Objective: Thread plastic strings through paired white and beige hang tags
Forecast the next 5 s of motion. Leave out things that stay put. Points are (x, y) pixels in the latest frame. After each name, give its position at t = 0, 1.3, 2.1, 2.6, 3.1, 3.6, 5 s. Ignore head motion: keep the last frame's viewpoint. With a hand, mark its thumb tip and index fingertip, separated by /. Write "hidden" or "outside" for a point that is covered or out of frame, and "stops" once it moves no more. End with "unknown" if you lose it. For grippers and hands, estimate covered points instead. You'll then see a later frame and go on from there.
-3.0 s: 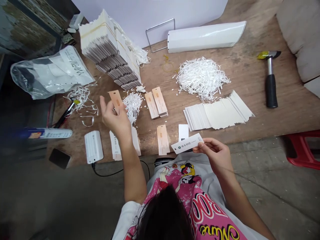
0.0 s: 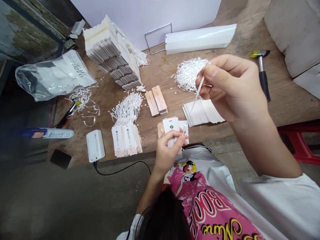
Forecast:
white hang tag: (171, 130) (172, 132) (171, 131) (171, 135) (174, 140) (177, 144) (173, 145)
white plastic string: (198, 93) (192, 102) (174, 131) (173, 134) (177, 136) (189, 120) (183, 137)
left hand: (184, 135)/(187, 139) (183, 137)/(185, 141) (171, 136)/(168, 123) (174, 139)/(176, 128) (177, 144)/(182, 135) (180, 144)/(184, 142) (181, 144)/(179, 144)
right hand: (199, 69)/(204, 75) (194, 76)/(198, 72) (178, 126)/(178, 132) (178, 131)/(179, 135) (178, 134)/(175, 133) (198, 111)/(199, 109) (182, 140)/(180, 142)

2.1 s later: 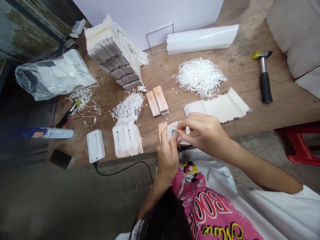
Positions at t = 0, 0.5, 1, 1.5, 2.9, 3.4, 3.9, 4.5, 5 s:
white hang tag: (173, 132) (173, 135) (176, 141) (179, 145) (175, 146) (174, 147) (174, 146) (167, 146) (157, 151)
white plastic string: (177, 132) (176, 135) (180, 137) (193, 122) (185, 138) (185, 140) (185, 146) (194, 151) (154, 119)
left hand: (173, 136)/(170, 124) (176, 140)/(178, 128) (179, 144)/(184, 136) (182, 145)/(186, 142) (183, 145)/(180, 144) (187, 150)/(182, 151) (190, 150)/(183, 152) (174, 141)/(176, 145) (163, 152)/(163, 152)
right hand: (180, 127)/(180, 133) (181, 132)/(181, 136) (181, 135)/(178, 134) (203, 112)/(203, 110) (184, 140)/(182, 143) (183, 146)/(184, 151) (188, 150)/(185, 153) (222, 166)/(217, 169) (146, 87)/(147, 95)

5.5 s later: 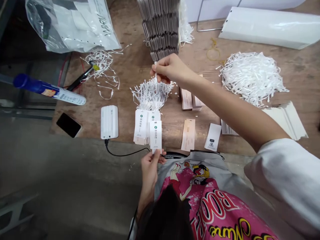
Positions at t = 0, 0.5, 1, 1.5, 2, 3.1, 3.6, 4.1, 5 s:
white hang tag: (156, 136) (154, 127) stops
white hang tag: hidden hidden (212, 136) (215, 136) (209, 155) (222, 163) (227, 162) (229, 165) (227, 159)
left hand: (161, 148)/(163, 150) (152, 143)/(159, 151) (179, 148)/(181, 145) (188, 139)/(187, 135) (207, 141)/(200, 137) (202, 161)/(205, 157) (209, 161)/(208, 157) (212, 163)/(206, 160) (189, 125)/(182, 117)
right hand: (150, 67)/(154, 77) (145, 67)/(147, 75) unknown

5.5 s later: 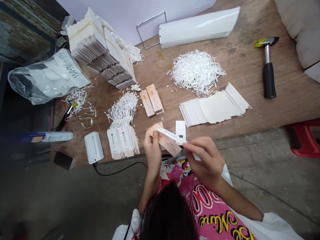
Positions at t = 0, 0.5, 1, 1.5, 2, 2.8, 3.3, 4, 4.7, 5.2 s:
white hang tag: (171, 136) (171, 140) (167, 138) (149, 154) (158, 169) (164, 170) (163, 172) (160, 172) (157, 169) (158, 172)
beige hang tag: (170, 145) (164, 144) (163, 145) hidden hidden hidden hidden hidden hidden hidden
beige hang tag: hidden hidden hidden (159, 138) (157, 146) (154, 144) (152, 147) (147, 137) stops
left hand: (154, 130)/(156, 128) (153, 129)/(154, 126) (151, 131)/(154, 131) (143, 140)/(141, 135) (160, 153)/(164, 157) (164, 150)/(169, 153) (163, 153)/(169, 156) (164, 154)/(168, 165) (160, 152)/(165, 163) (163, 169)/(169, 176)
right hand: (186, 147)/(182, 145) (178, 149)/(172, 149) (175, 154)/(169, 154) (177, 135)/(174, 128) (184, 148)/(175, 143) (182, 149)/(176, 146) (186, 148)/(176, 145) (173, 86)/(178, 91) unknown

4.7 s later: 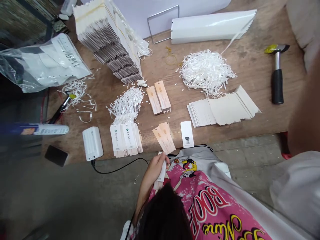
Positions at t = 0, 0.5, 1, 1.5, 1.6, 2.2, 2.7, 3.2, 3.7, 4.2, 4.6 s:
white hang tag: (162, 169) (165, 172) (183, 145) (168, 148) (165, 158) (168, 162) (171, 146) (172, 142) (183, 147) (186, 152) (193, 156)
white plastic string: hidden (252, 100) (216, 131) (211, 160) (212, 172) (227, 176) (223, 144) (202, 142) (188, 150) (190, 153) (198, 156)
left hand: (166, 151)/(170, 163) (171, 169)/(177, 177) (201, 151)/(202, 153) (186, 149)/(188, 146) (185, 153)/(187, 150) (188, 158)/(189, 155) (188, 151)/(189, 150) (176, 142)/(171, 133) (184, 150)/(185, 139) (187, 155)/(189, 140) (190, 160)/(190, 144)

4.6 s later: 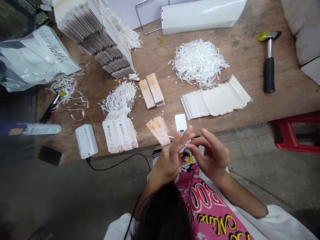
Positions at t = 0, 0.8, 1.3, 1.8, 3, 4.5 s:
white hang tag: (184, 146) (177, 142) (173, 141) (175, 144) (180, 155) (183, 158)
white plastic string: (189, 145) (196, 131) (183, 141) (198, 132) (202, 142) (204, 146)
left hand: (182, 151)/(179, 134) (180, 143)/(182, 140) (180, 141)/(177, 140) (180, 147)/(174, 136) (186, 156)/(181, 155) (187, 157)/(184, 156)
right hand: (188, 145)/(194, 131) (206, 130)/(206, 128) (186, 146)/(185, 143) (211, 133)/(210, 127) (216, 126)/(220, 132) (214, 128)/(221, 122)

